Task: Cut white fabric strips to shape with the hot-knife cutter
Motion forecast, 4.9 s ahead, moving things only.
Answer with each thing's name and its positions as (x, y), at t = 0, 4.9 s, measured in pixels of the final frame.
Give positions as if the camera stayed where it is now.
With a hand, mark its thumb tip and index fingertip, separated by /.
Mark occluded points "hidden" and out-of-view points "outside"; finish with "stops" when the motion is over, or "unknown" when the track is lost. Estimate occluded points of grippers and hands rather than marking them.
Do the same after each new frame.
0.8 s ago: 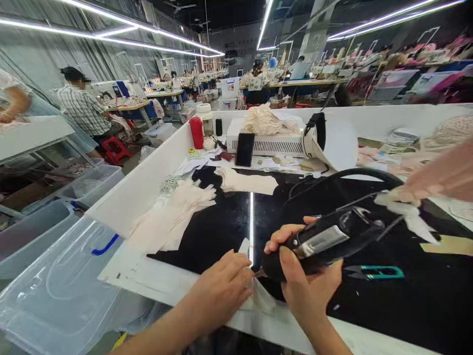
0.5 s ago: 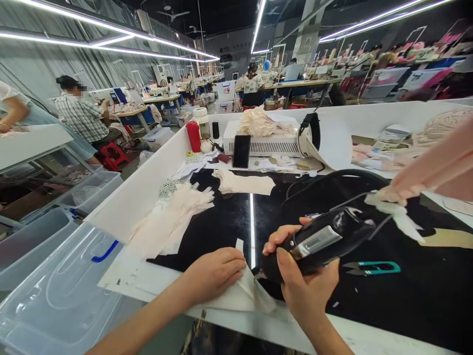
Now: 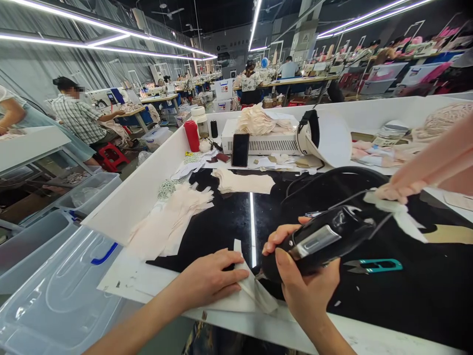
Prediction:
curved white fabric piece: (238, 286) (225, 244)
left hand: (240, 285)/(247, 275) (217, 214)/(215, 232)
right hand: (271, 242)/(301, 222) (231, 237)/(243, 244)

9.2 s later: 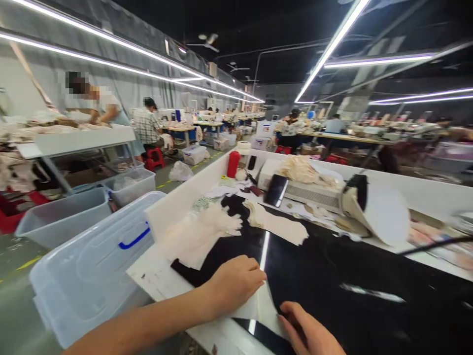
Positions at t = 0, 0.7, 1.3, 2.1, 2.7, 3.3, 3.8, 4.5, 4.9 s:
black hot-knife cutter: hidden outside (425, 286) (363, 264) (358, 263) (356, 261) (352, 258) stops
curved white fabric piece: (257, 304) (252, 304) (252, 306) (250, 305) (250, 304) (248, 301) stops
left hand: (263, 284)/(264, 285) (273, 329)/(280, 331) (281, 322)/(284, 317) (280, 321)/(287, 316) (281, 322)/(288, 317) (279, 320)/(289, 315) (277, 319)/(286, 314) (274, 318)/(283, 314) (281, 317)/(287, 312)

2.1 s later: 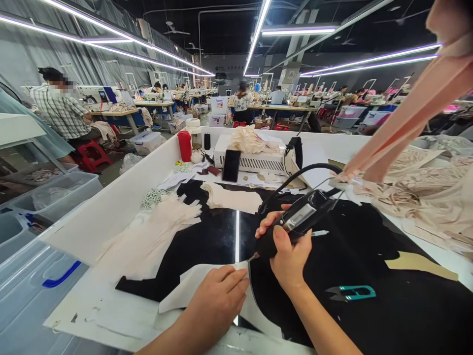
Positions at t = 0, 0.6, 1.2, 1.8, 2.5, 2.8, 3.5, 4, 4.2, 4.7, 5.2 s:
black hot-knife cutter: (297, 220) (294, 220) (293, 219) (290, 217) (288, 218) (289, 218) (288, 218) (292, 215) (285, 218) stops
right hand: (273, 222)/(283, 211) (268, 222)/(280, 211) (266, 221)/(278, 212) (268, 219)/(275, 210) (264, 222)/(271, 214) (263, 222)/(271, 215) (262, 223)/(270, 219) (265, 220)/(272, 217) (261, 222)/(269, 216) stops

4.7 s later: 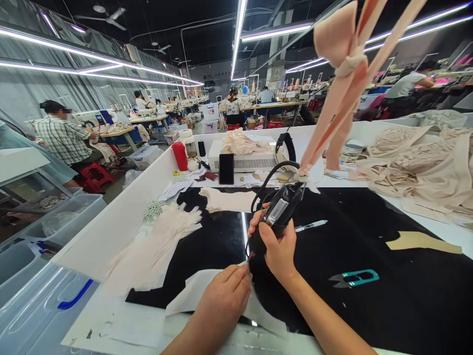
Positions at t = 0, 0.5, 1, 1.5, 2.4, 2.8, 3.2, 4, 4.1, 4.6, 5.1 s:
black hot-knife cutter: (279, 213) (277, 214) (275, 216) (275, 217) (307, 233) (307, 238) (304, 237) (304, 236) (305, 235) (309, 241) (314, 244)
curved white fabric piece: (220, 290) (219, 289) (219, 290) (220, 290) (208, 277) (209, 277) stops
left hand: (249, 286)/(254, 275) (248, 284)/(254, 275) (249, 285)/(255, 276) (249, 284)/(255, 275) (232, 281)/(238, 267) (260, 307)/(262, 290) (256, 304)/(258, 287) (256, 307)/(259, 287) (256, 306)/(258, 286) (255, 306)/(259, 286) (244, 289)/(251, 284)
right hand: (256, 220)/(264, 212) (254, 220)/(263, 212) (250, 223)/(259, 213) (250, 222)/(260, 211) (276, 239)/(286, 222) (275, 245)/(285, 229) (275, 245)/(285, 230) (274, 242)/(285, 227) (276, 242)/(286, 227) (279, 244)/(287, 230) (282, 250)/(290, 235)

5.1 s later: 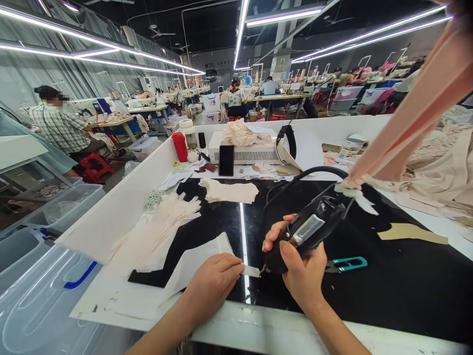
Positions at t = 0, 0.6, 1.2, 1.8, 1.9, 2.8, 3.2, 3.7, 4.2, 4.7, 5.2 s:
black hot-knife cutter: (308, 231) (314, 235) (315, 233) (294, 223) (294, 223) (306, 225) (294, 229) (306, 231) (303, 209) (284, 204) (261, 200)
curved white fabric piece: (208, 259) (211, 261) (210, 262) (210, 263) (210, 263) (210, 261) (210, 261) (210, 261) (227, 258) (227, 280) (220, 283)
left hand: (239, 273)/(247, 269) (239, 272)/(245, 273) (246, 280)/(246, 274) (246, 279)/(247, 274) (246, 280)/(248, 273) (246, 283)/(248, 275) (245, 281)/(250, 272) (245, 281)/(249, 275) (221, 270)/(230, 266) (238, 262)/(247, 245) (231, 273)/(242, 247)
right hand: (277, 236)/(286, 222) (283, 240)/(291, 224) (285, 237)/(292, 222) (267, 228)/(276, 215) (266, 228)/(275, 215) (275, 229)/(285, 216) (268, 233)/(276, 219) (277, 236)/(285, 221) (275, 215)/(287, 204) (259, 215)/(272, 205) (238, 215)/(253, 210)

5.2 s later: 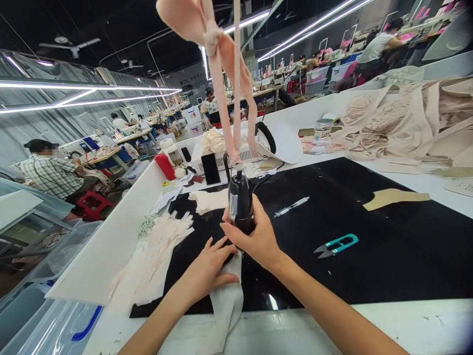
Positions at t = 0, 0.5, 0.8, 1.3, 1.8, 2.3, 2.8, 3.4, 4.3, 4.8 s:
black hot-knife cutter: (240, 204) (240, 213) (234, 215) (235, 217) (246, 211) (247, 210) (246, 212) (246, 212) (249, 216) (247, 221)
left hand: (237, 282)/(242, 253) (234, 285)/(241, 250) (233, 283)/(245, 248) (233, 285)/(245, 252) (234, 285)/(234, 268) (234, 285)/(235, 268) (233, 285)/(232, 269) (233, 286)/(243, 261) (232, 286)/(241, 262) (232, 286)/(241, 255)
right hand: (221, 224)/(235, 215) (220, 229)/(232, 220) (217, 233)/(227, 220) (218, 232)/(228, 221) (227, 225)/(238, 216) (227, 225)/(238, 217) (226, 226)/(238, 216) (226, 225)/(237, 217) (228, 228)/(237, 218) (226, 235)/(236, 226)

